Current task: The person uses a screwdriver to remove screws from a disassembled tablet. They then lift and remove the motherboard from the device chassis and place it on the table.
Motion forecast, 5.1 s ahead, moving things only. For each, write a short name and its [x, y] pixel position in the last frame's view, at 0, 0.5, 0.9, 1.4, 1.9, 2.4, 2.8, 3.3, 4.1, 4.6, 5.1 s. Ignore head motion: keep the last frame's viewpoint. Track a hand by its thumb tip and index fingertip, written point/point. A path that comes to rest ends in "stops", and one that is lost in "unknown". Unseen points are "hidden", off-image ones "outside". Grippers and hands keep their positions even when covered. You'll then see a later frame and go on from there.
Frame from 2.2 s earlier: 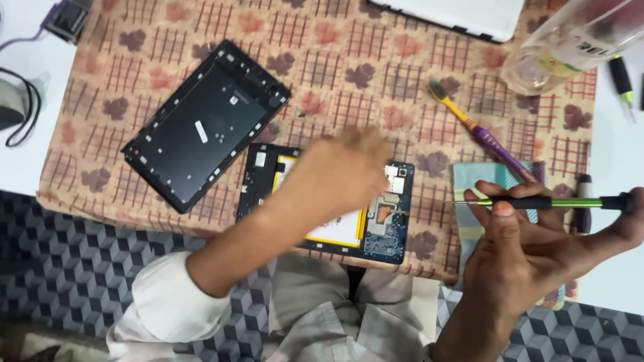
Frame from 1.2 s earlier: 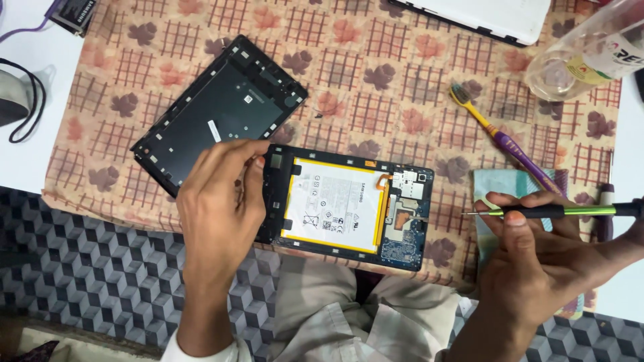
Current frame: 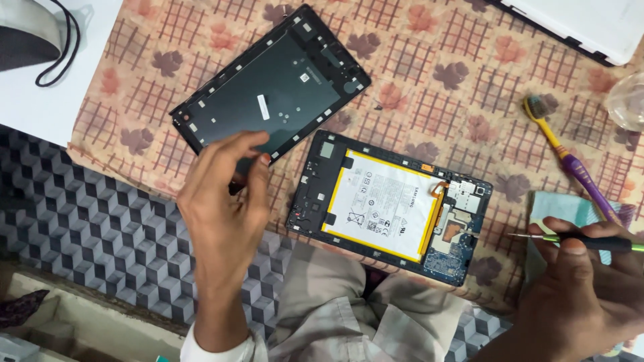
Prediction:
green and black precision screwdriver: [614, 244] [597, 236] [600, 239] [609, 246] [623, 253] [628, 258] [627, 259] [595, 244] [601, 251] [585, 250] [591, 243]
left hand: [259, 162]/[256, 135] [237, 210]/[221, 174] [285, 208]/[258, 197] [409, 294]/[394, 231] [449, 235]/[476, 219] [470, 228]/[475, 219] [456, 223]/[472, 213] [448, 222]/[472, 217] [470, 232]/[460, 225] [282, 115]/[272, 110] [296, 159]/[305, 148]
right hand: [568, 239]/[585, 237] [569, 241]/[588, 230] [566, 242]/[582, 236] [564, 239]/outside [565, 243]/outside [576, 246]/outside [572, 245]/outside [549, 241]/outside [547, 248]/outside [541, 249]/outside [544, 240]/outside

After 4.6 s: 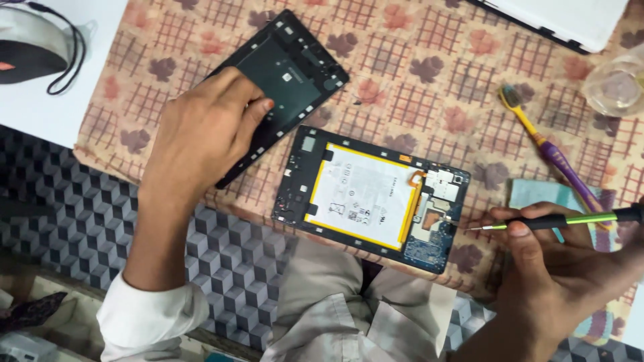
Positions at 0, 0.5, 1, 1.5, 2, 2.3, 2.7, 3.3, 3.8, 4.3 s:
green and black precision screwdriver: [560, 220] [567, 214] [563, 210] [528, 193] [513, 192] [507, 187] [490, 158] [453, 154] [481, 138] [484, 137]
left hand: [266, 101]/[257, 97] [278, 141]/[285, 129] [405, 192]/[425, 148] [423, 202]/[422, 162] [435, 217]/[418, 162] [435, 219]/[417, 162] [436, 217]/[422, 161] [437, 213]/[420, 157] stops
right hand: [517, 220]/[643, 206] [521, 213]/[637, 209] [531, 211]/outside [499, 186]/[588, 202] [492, 184]/[575, 201] [488, 179]/[569, 191] [451, 167]/[537, 143] [425, 182]/[467, 139] [460, 154]/[514, 110] [452, 164]/[508, 111]

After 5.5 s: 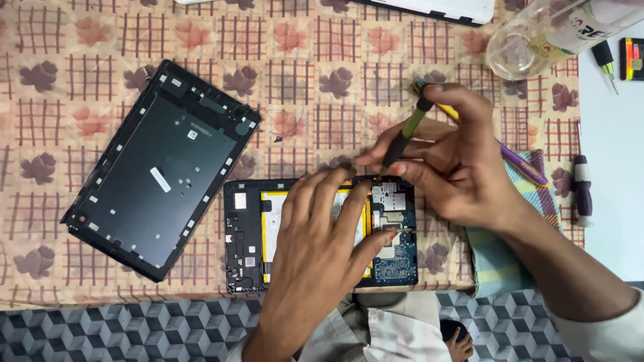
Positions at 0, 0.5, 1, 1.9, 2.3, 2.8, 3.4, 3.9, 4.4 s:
green and black precision screwdriver: [404, 135] [406, 149] [397, 156] [403, 140] [394, 152] [397, 154] [392, 166] [425, 142] [429, 134]
left hand: [392, 233]/[361, 183] [391, 234]/[362, 181] [394, 235]/[362, 179] [389, 235]/[359, 183] [390, 233]/[359, 181] [387, 230]/[369, 192] [385, 227]/[369, 191] [375, 200]/[356, 177] [361, 197]/[360, 182]
right hand: [394, 168]/[419, 97] [388, 187]/[432, 117] [385, 172]/[419, 117] [380, 182]/[418, 95] [393, 174]/[415, 111] [387, 190]/[404, 119] [393, 188]/[403, 145] [404, 172]/[452, 98] [418, 162]/[457, 93]

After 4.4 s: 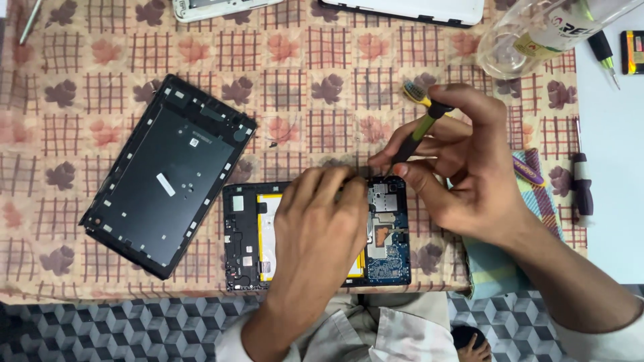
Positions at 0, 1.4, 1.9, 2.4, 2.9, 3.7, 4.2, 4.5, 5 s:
green and black precision screwdriver: [416, 137] [416, 145] [408, 153] [405, 144] [404, 143] [400, 144] [406, 143] [396, 152] [396, 143]
left hand: [358, 199]/[356, 185] [325, 205]/[350, 175] [348, 197]/[351, 187] [351, 186]/[353, 171] [338, 179]/[344, 166] [348, 174]/[352, 158] [342, 182]/[343, 172] [335, 188]/[343, 175] [339, 177]/[339, 166]
right hand: [410, 164]/[434, 96] [409, 176]/[433, 109] [400, 179]/[426, 120] [400, 170]/[422, 99] [397, 183]/[417, 103] [397, 176]/[415, 112] [394, 168]/[428, 105] [389, 184]/[404, 121] [391, 169]/[411, 104]

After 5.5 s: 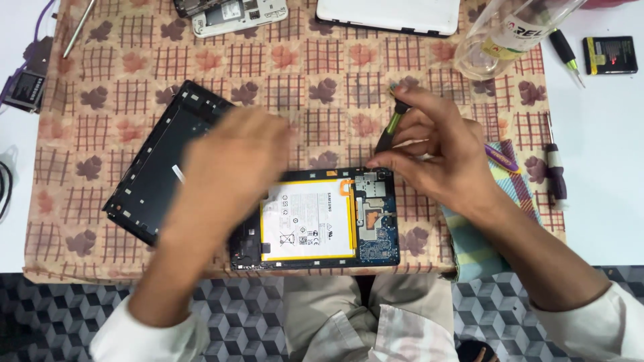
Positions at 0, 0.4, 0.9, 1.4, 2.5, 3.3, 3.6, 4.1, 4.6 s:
green and black precision screwdriver: [389, 132] [388, 137] [385, 129] [388, 136] [390, 128] [396, 131] [401, 135] [492, 83] [488, 93]
left hand: [289, 142]/[273, 139] [171, 155]/[178, 150] [150, 189]/[167, 176] [366, 211]/[361, 192] [367, 206]/[360, 194] [375, 186]/[366, 168] [371, 180]/[371, 170] [355, 174]/[359, 165] [367, 168]/[364, 159]
right hand: [377, 160]/[399, 89] [382, 165]/[392, 105] [378, 150]/[389, 92] [391, 152]/[387, 101] [383, 150]/[395, 90] [393, 162]/[398, 91] [397, 165]/[407, 96] [444, 106]/[559, 45] [439, 119]/[559, 55]

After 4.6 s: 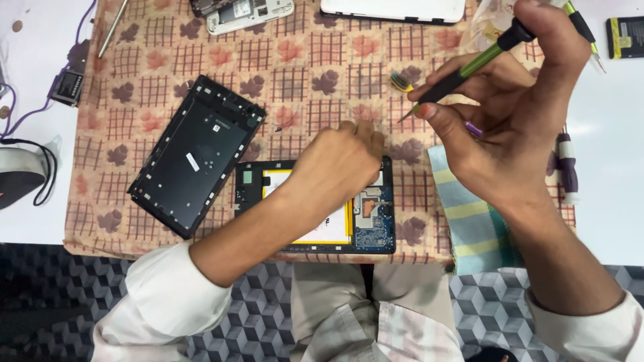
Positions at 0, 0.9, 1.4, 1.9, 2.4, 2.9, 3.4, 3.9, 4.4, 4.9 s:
green and black precision screwdriver: [462, 73] [438, 84] [404, 89] [463, 231] [487, 202] [478, 208] [471, 204] [470, 215] [440, 240] [415, 253]
left hand: [362, 156]/[360, 147] [203, 144]/[193, 146] [184, 159]/[171, 142] [361, 271]/[333, 178] [381, 275]/[356, 169] [355, 189]/[354, 156] [379, 230]/[360, 153] [376, 227]/[359, 158] [337, 206]/[345, 144] [342, 208]/[346, 150]
right hand: [421, 103]/[521, 29] [422, 117]/[480, 49] [405, 117]/[417, 59] [430, 222]/[444, 187] [453, 206]/[527, 154] [450, 210]/[506, 172] [441, 206]/[483, 185] [446, 215]/[478, 206] [415, 237]/[433, 232] [391, 234]/[401, 227]

